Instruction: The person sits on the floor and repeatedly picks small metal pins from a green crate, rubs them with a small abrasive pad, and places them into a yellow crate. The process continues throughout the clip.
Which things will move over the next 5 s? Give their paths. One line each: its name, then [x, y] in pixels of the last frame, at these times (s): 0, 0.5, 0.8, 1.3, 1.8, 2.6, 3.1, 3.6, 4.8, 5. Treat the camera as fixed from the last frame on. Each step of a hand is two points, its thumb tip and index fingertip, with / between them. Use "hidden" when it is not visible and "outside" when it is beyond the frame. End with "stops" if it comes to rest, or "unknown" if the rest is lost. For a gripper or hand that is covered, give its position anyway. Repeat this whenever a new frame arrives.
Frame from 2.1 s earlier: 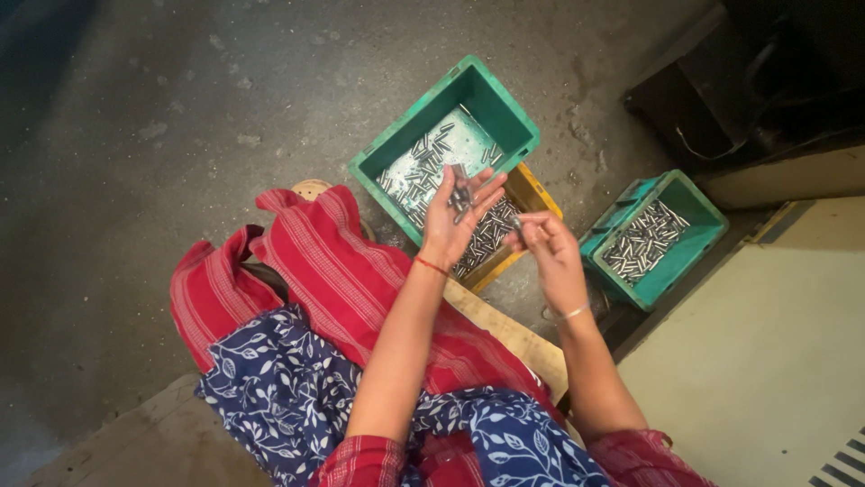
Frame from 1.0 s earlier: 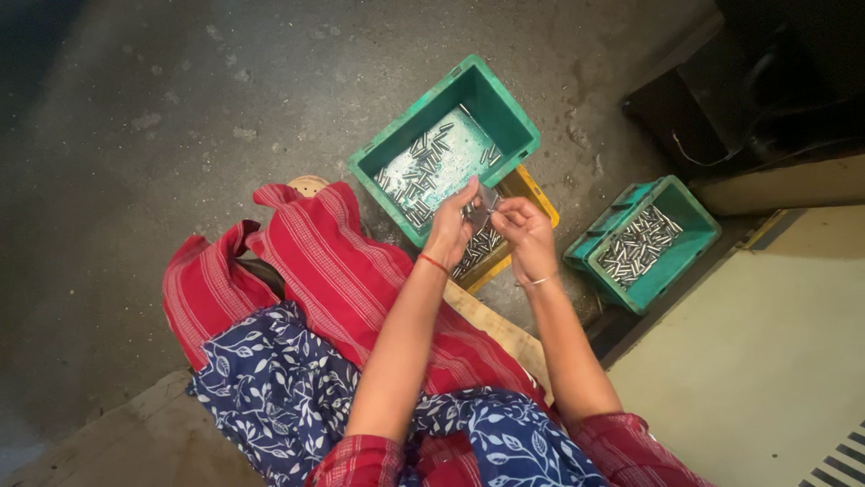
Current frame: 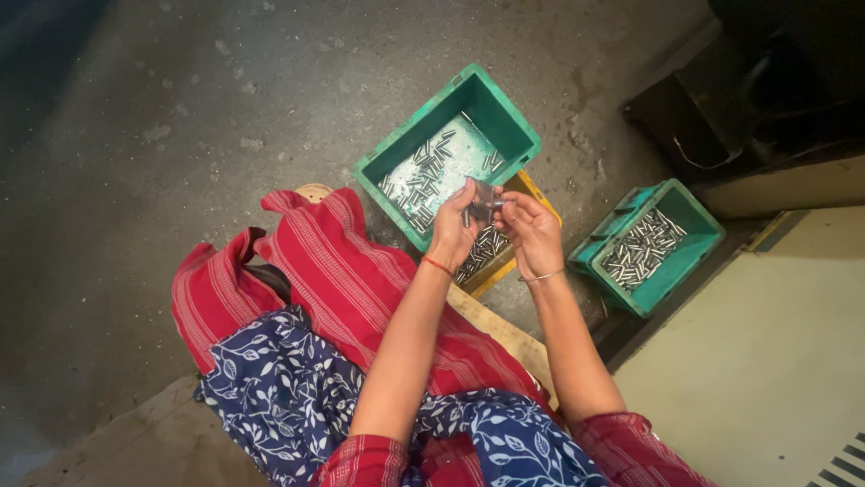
flat grey metal gauge plate: [481, 199] [487, 202] [477, 191] [479, 200] [483, 201] [495, 197] [483, 202] [441, 160] [422, 159] [419, 166]
left hand: [464, 180]/[484, 190] [469, 181]/[479, 194] [466, 181]/[499, 185] [467, 179]/[483, 190] [469, 182]/[487, 189] [483, 189]/[496, 193] [476, 187]/[494, 193] [429, 151]/[443, 153] [388, 154]/[408, 152] [387, 164]/[408, 165]
right hand: [507, 207]/[503, 196] [508, 218]/[504, 207] [477, 229]/[491, 207] [501, 208]/[497, 200] [495, 208]/[491, 197] [477, 232]/[486, 209] [504, 212]/[498, 202] [497, 240]/[502, 219] [398, 224]/[398, 197] [397, 230]/[393, 209]

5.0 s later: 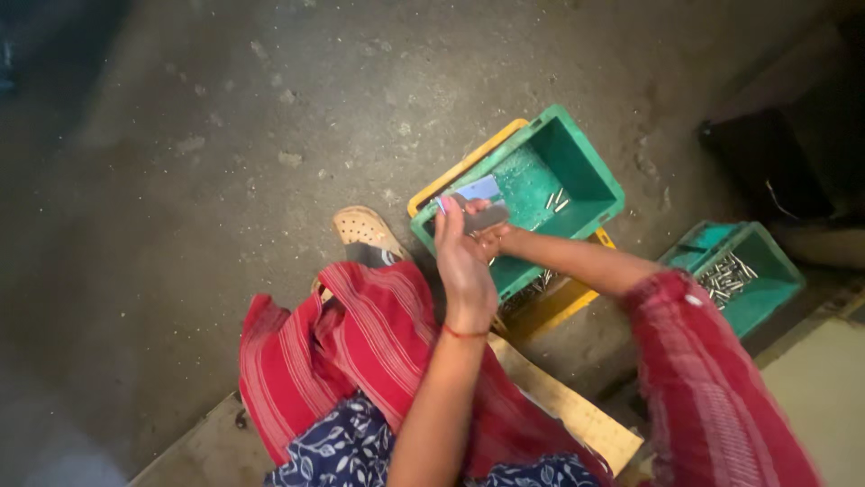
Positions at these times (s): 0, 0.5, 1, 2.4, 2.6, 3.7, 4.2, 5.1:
flat grey metal gauge plate: [477, 204] [496, 224] [515, 233] [488, 182] [499, 173] [529, 224] [536, 228] [530, 220]
handful of steel pins: hidden hidden hidden [509, 199] [506, 200] [513, 242] stops
left hand: [443, 202]/[464, 201] [456, 221]/[484, 216] [477, 224]/[503, 223] [486, 154]/[510, 149] [496, 153]/[513, 158] [517, 200]/[522, 224] [521, 202]/[526, 228] [519, 199]/[526, 220]
right hand: [437, 249]/[432, 222] [446, 257]/[441, 256] [441, 218]/[432, 228] [488, 185]/[490, 179] [517, 165]/[519, 154] [550, 234]/[546, 222] stops

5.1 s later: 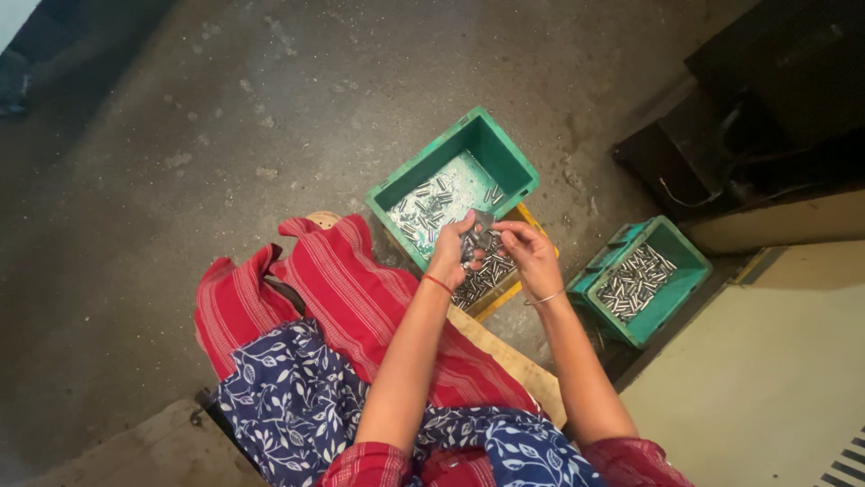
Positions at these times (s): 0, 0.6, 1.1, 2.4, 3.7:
single steel pin: hidden hidden hidden [518, 248] [519, 223]
right hand: [502, 236]/[497, 228] [503, 238]/[504, 230] [488, 247]/[486, 230] [517, 250]/[516, 239] [536, 218]/[524, 214]

